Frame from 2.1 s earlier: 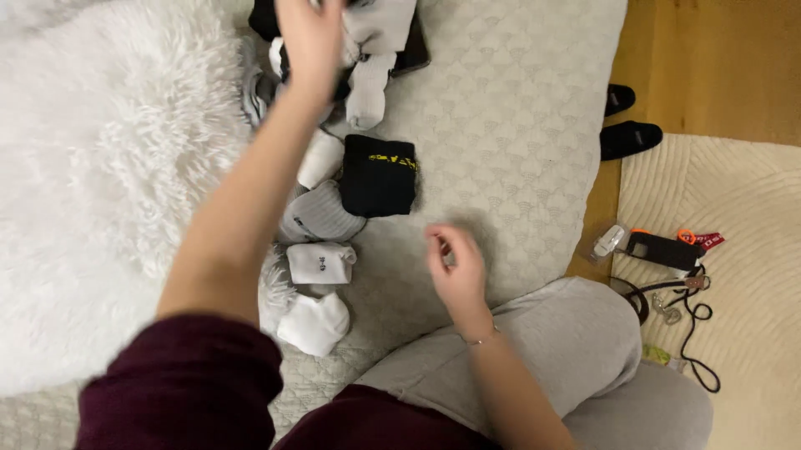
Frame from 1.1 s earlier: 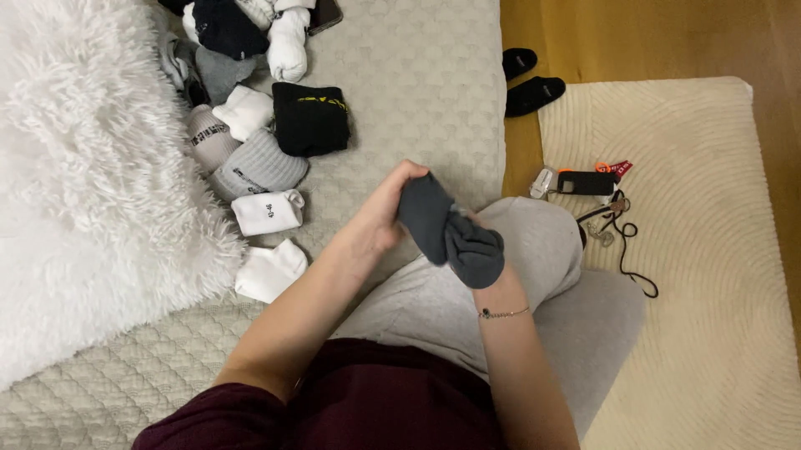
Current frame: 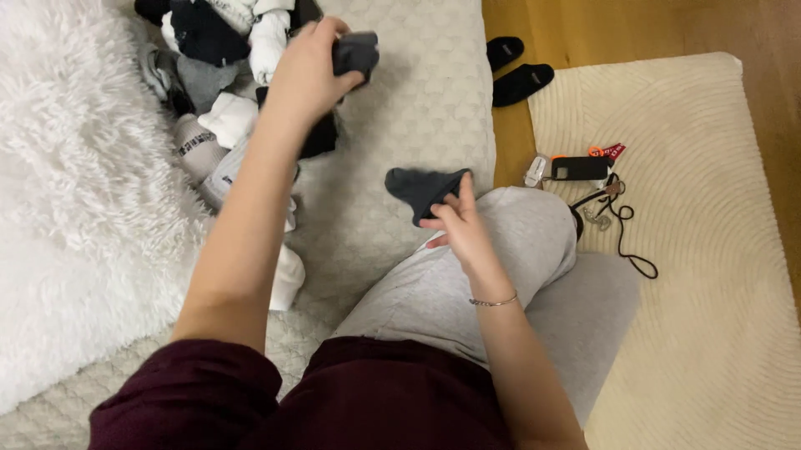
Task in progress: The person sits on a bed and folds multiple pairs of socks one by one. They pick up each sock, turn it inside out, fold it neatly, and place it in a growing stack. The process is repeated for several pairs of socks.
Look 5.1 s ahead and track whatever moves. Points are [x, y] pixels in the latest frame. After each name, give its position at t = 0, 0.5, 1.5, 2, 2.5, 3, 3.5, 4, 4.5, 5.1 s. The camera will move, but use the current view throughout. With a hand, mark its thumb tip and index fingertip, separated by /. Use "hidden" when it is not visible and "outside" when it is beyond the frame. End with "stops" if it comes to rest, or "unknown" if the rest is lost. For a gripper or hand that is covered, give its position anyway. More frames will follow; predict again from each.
dark grey ankle sock: [423, 190] [421, 190] [436, 169] [466, 209] [467, 196] [410, 220] [379, 196] [426, 247] [394, 161] [386, 164]
left hand: [358, 91]/[344, 40] [405, 203]/[401, 198] [426, 222]/[420, 204] [453, 301]/[443, 286] [438, 258]/[440, 246] [379, 142]/[403, 153] [336, 151]/[338, 138] [412, 237]/[420, 222] [351, 150]/[376, 146] [380, 206]/[364, 191]
right hand: [437, 205]/[473, 174] [421, 220]/[448, 185] [415, 218]/[405, 209] [428, 227]/[418, 220] [413, 231]/[401, 224] [420, 230]/[404, 225] [422, 238]/[428, 223] [436, 236]/[429, 215] [388, 249]/[390, 211] [393, 204]/[409, 196]

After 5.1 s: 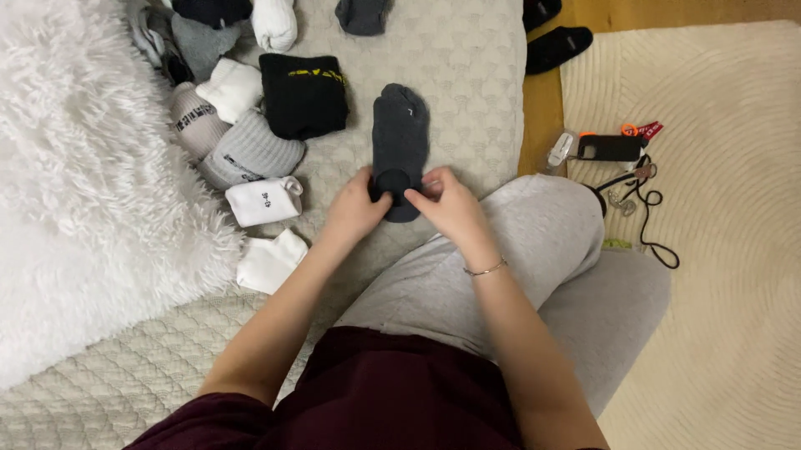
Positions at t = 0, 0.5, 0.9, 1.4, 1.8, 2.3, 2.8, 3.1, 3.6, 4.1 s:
dark grey ankle sock: [399, 148] [394, 165] [396, 164] [406, 164] [411, 158] [413, 161] [410, 173] [408, 173] [409, 167] [422, 135]
left hand: [391, 194]/[374, 175] [383, 139]/[366, 132] [378, 113]/[379, 113] [401, 108]/[401, 115] [403, 112]/[393, 102] [407, 229]/[399, 223] [403, 228]/[397, 222] [404, 208]/[402, 196] [403, 116]/[402, 115] [397, 20]/[373, 4]
right hand: [405, 194]/[424, 184] [417, 148]/[428, 143] [412, 118]/[417, 118] [431, 108]/[433, 108] [430, 114]/[448, 101] [421, 242]/[411, 221] [438, 201]/[432, 187] [431, 189]/[429, 157] [437, 133]/[445, 131] [459, 138]/[470, 117]

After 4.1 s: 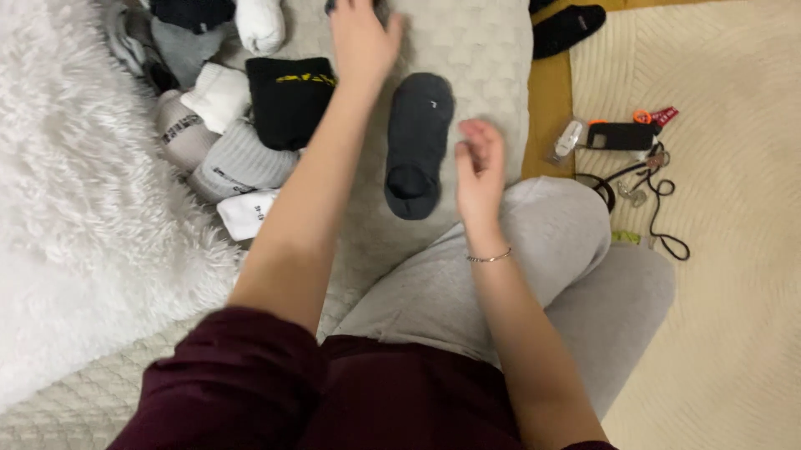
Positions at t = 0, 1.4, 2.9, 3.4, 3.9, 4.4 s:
dark grey ankle sock: [357, 8] [452, 247] [462, 291] [472, 316] [473, 337] [479, 331]
left hand: [393, 17]/[367, 0] [350, 194]/[353, 183] [466, 240]/[466, 232] [474, 266]/[472, 228] [455, 270]/[452, 259] [466, 287]/[447, 275]
right hand: [460, 147]/[471, 125] [513, 252]/[526, 233] [513, 275]/[527, 226] [492, 284]/[527, 265] [518, 303]/[530, 302] [497, 282]/[515, 279]

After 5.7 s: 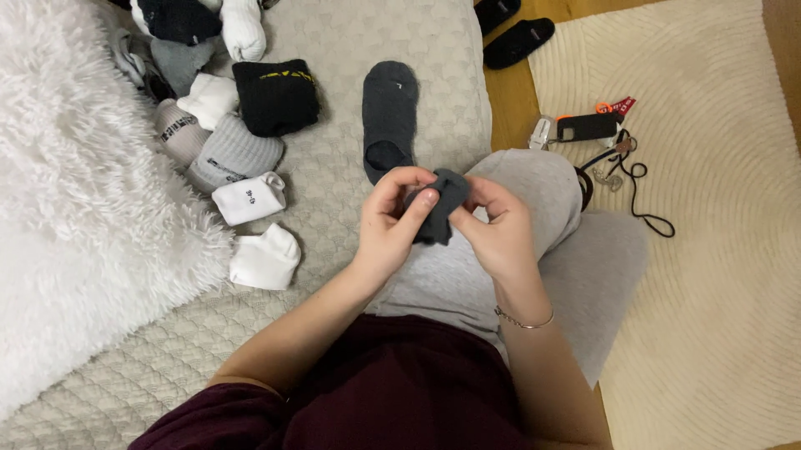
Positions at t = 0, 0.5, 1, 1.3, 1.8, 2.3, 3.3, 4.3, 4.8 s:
dark grey ankle sock: [438, 205] [436, 207] [438, 219] [431, 221] [421, 189] [465, 174] [465, 176] [480, 192] [426, 148]
left hand: [436, 191]/[435, 178] [410, 176]/[415, 167] [422, 171]/[431, 179] [425, 167]/[425, 157] [391, 147]/[402, 133] [430, 199]/[438, 145] [463, 172]/[454, 126] [448, 175]/[447, 136] [398, 86]/[400, 77]
right hand: [441, 204]/[450, 182] [483, 180]/[478, 169] [466, 179]/[462, 175] [466, 176]/[468, 172] [434, 236]/[438, 177] [440, 199]/[454, 185] [465, 184]/[477, 177] [493, 168]/[517, 185] [451, 208]/[453, 182]

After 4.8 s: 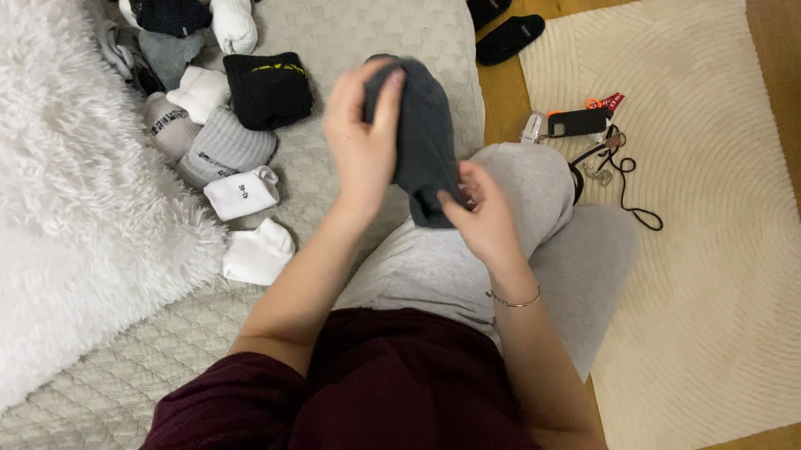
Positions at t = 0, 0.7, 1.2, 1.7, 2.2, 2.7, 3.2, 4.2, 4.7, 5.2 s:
dark grey ankle sock: [421, 140] [398, 114] [417, 104] [371, 140] [419, 141] [385, 182] [377, 107] [387, 106] [387, 142] [385, 153]
left hand: [393, 76]/[394, 67] [382, 57]/[379, 48] [410, 77]/[413, 71] [360, 56]/[359, 54] [439, 124]/[438, 104] [371, 127]/[374, 118] [374, 80]/[366, 86] [390, 190]/[395, 147] [394, 214]/[400, 180] [374, 122]/[369, 107]
right hand: [445, 200]/[447, 174] [425, 191]/[458, 161] [391, 213]/[399, 201] [390, 252]/[386, 244] [441, 156]/[464, 132] [407, 141]/[404, 139] [392, 65]/[404, 36] [401, 162]/[405, 154] [394, 122]/[407, 116] [394, 127]/[412, 98]

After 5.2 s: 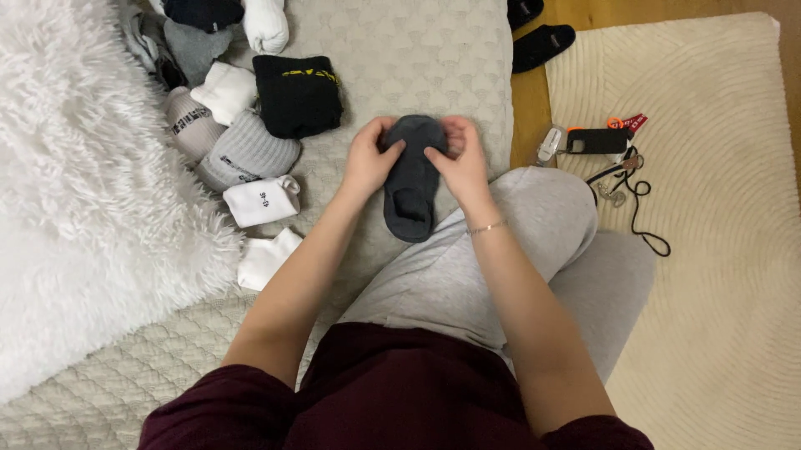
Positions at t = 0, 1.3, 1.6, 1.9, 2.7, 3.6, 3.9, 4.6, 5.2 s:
dark grey ankle sock: hidden [408, 208] [410, 207] [412, 210] [406, 186] [409, 168] [413, 141] [410, 163] [309, 233]
dark grey ankle sock: [412, 175] [411, 160] [411, 162] [412, 163] [408, 155] [410, 148] [413, 142] [412, 164] [323, 229]
left hand: [404, 143]/[400, 127] [399, 196]/[397, 187] [397, 200]/[395, 192] [392, 220]/[403, 199] [390, 172]/[384, 166] [407, 169]/[406, 152] [406, 124]/[398, 119] [414, 142]/[390, 154] [316, 243]/[296, 211]
right hand: [425, 150]/[447, 122] [419, 209]/[421, 195] [418, 203]/[420, 192] [420, 207]/[424, 196] [411, 183]/[413, 170] [413, 184]/[412, 150] [418, 144]/[428, 124] [412, 158]/[424, 151] [329, 239]/[330, 202]

